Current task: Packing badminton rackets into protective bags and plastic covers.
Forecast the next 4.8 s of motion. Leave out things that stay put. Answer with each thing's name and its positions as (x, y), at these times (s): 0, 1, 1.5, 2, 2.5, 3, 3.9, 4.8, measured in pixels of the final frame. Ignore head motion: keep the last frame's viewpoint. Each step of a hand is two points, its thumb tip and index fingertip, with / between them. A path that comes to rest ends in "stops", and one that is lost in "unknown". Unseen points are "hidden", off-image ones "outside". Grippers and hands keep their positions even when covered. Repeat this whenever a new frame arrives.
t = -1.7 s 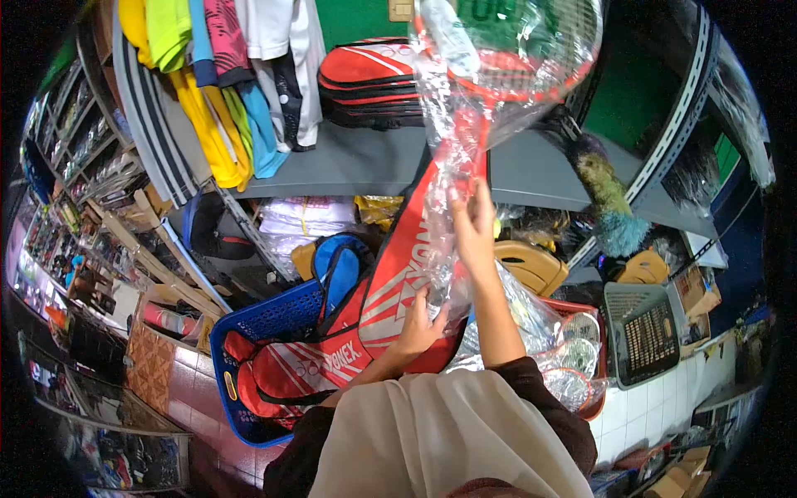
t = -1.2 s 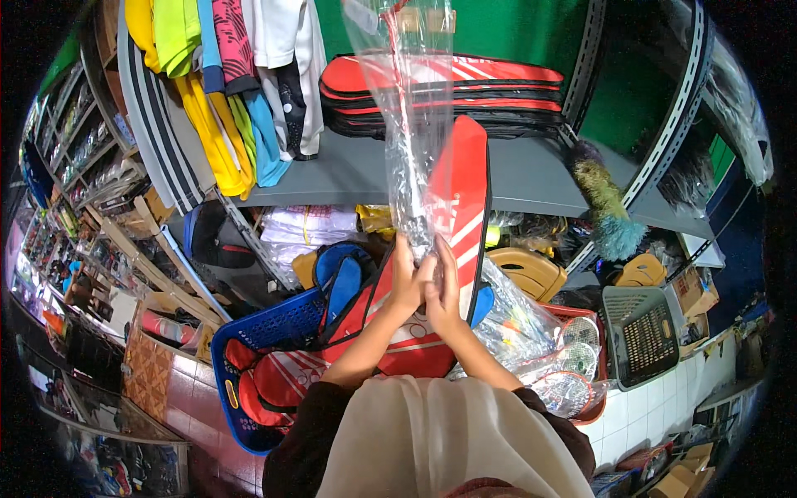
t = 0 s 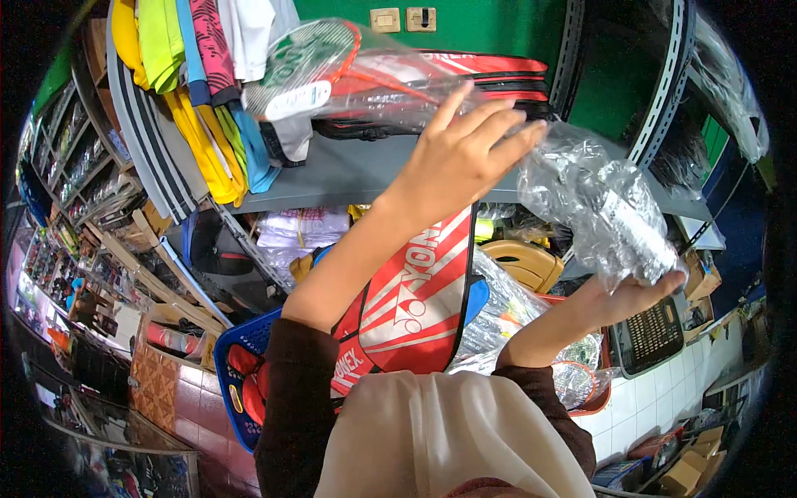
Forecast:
red badminton racket in clear plastic sleeve: (455, 110) (438, 201) (405, 198) (407, 223) (398, 226) (402, 231) (411, 232) (388, 232)
left hand: (506, 159)/(537, 127) (436, 131)/(419, 121) (373, 87)/(377, 67) (433, 13)/(439, 18) (418, 15)/(417, 22) (430, 39)/(422, 29) (403, 67)/(393, 58) (429, 99)/(449, 87)
right hand: (678, 281)/(670, 242) (405, 44)/(422, 7) (439, 22)/(447, 44) outside/(457, 1) (464, 75)/(461, 83) (443, 22)/(431, 22) (435, 90)/(429, 68) (448, 117)/(441, 85)

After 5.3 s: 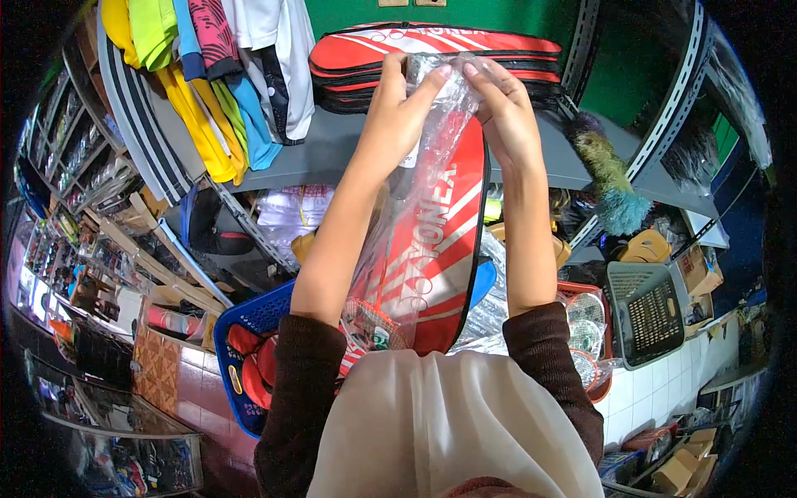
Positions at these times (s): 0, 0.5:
red badminton racket in clear plastic sleeve: (396, 205) (411, 218)
left hand: (445, 69)/(417, 60) (430, 61)/(439, 62)
right hand: (467, 70)/(457, 61) (449, 68)/(454, 64)

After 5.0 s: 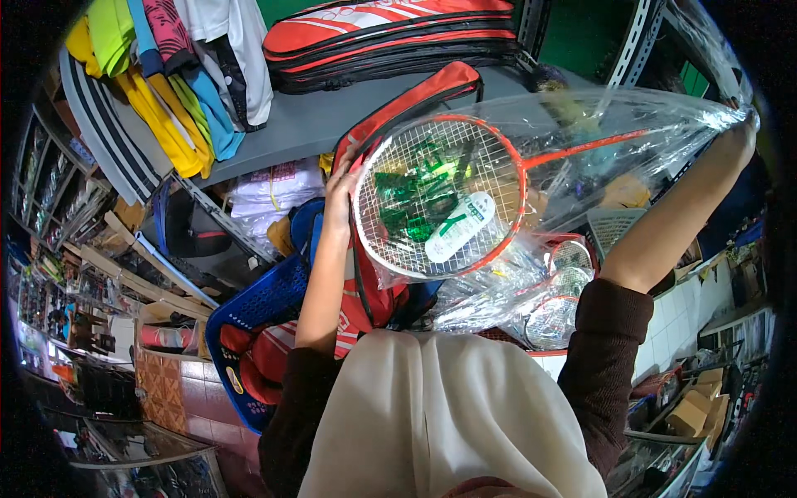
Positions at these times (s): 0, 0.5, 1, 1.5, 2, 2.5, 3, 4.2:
red badminton racket in clear plastic sleeve: (579, 149) (479, 138) (425, 123) (433, 106) (384, 92) (371, 71) (364, 60) (369, 9)
red Yonex racket bag: (355, 187) (394, 206) (390, 195) (418, 177) (373, 173) (366, 170) (357, 165) (354, 142)
left hand: (355, 167)/(363, 147) (422, 140)/(426, 121) (353, 135)/(355, 114) (415, 140)/(393, 112) outside outside outside outside

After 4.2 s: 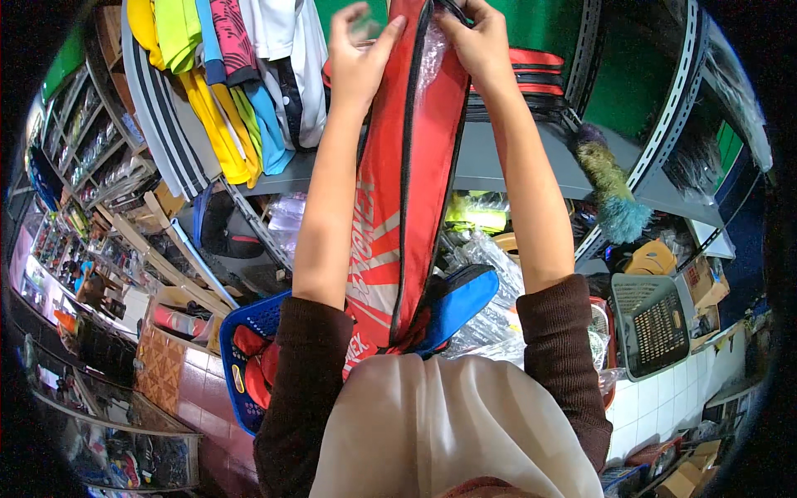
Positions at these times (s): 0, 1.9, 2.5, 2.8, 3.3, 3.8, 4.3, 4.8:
red Yonex racket bag: (401, 187) (382, 183) (401, 210) (406, 221) (402, 253) (421, 246) (476, 279) (498, 173)
left hand: (396, 14)/(377, 8) (326, 15)/(356, 14) (444, 214)/(398, 172) (417, 199)/(407, 166) (405, 182)/(405, 157) (389, 234)/(403, 199) (450, 267)/(457, 235) (433, 269)/(449, 209)
right hand: (433, 12)/(437, 11) (431, 262)/(430, 252) (442, 257)/(442, 251) (436, 271)/(437, 261) (449, 376)/(450, 368) (458, 336)/(478, 300) (516, 287)/(520, 268) (591, 204)/(589, 189)

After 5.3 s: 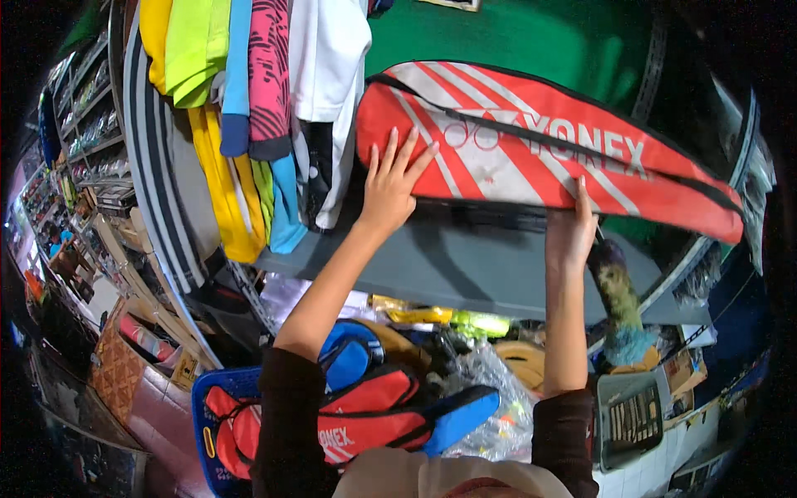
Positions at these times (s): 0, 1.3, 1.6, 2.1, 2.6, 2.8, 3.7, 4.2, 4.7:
red Yonex racket bag: (536, 147) (511, 148) (522, 158) (503, 150) (449, 148) (453, 150) (449, 150) (512, 296) (512, 296)
left hand: (402, 187)/(435, 147) (545, 160)/(559, 142) (564, 171)/(575, 158) (494, 161)/(486, 136) (397, 152)/(388, 139) (399, 151)/(390, 138) (402, 155)/(396, 141) (400, 253)/(395, 218) (371, 430)/(355, 409)
right hand: (580, 182)/(580, 171) (578, 153)/(590, 151) (573, 165)/(585, 160) (501, 152)/(515, 138) (402, 152)/(409, 133) (406, 153)/(413, 132) (409, 154)/(415, 134) (400, 234)/(397, 201) (373, 424)/(371, 401)

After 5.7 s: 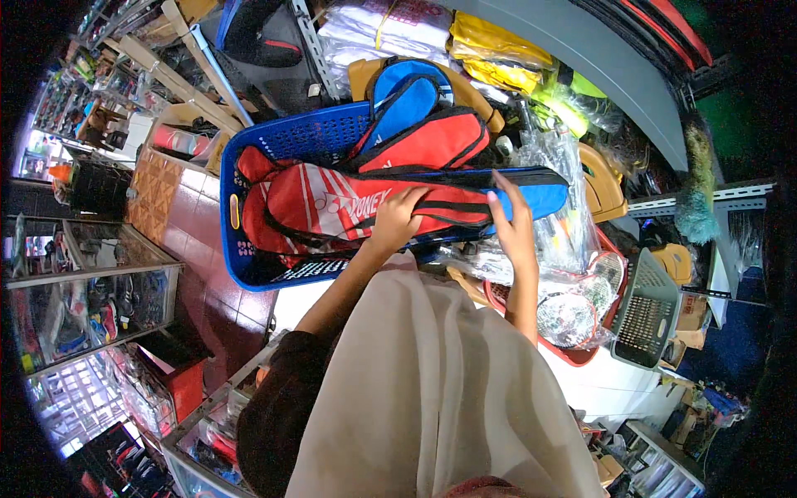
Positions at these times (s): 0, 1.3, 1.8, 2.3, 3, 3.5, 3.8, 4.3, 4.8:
red Yonex racket bag: (361, 205) (593, 109) (537, 96) (526, 105) (500, 138) stops
red badminton racket in clear plastic sleeve: hidden hidden hidden hidden hidden (589, 274) (563, 278) (560, 285) (587, 284)
right hand: (492, 194)/(493, 174) (608, 111)/(642, 99) (589, 65)/(603, 48) (578, 78)/(597, 60) (576, 163)/(597, 146) (571, 272)/(585, 271) (537, 291)/(532, 290) (533, 292)/(525, 297) (564, 275)/(563, 277)

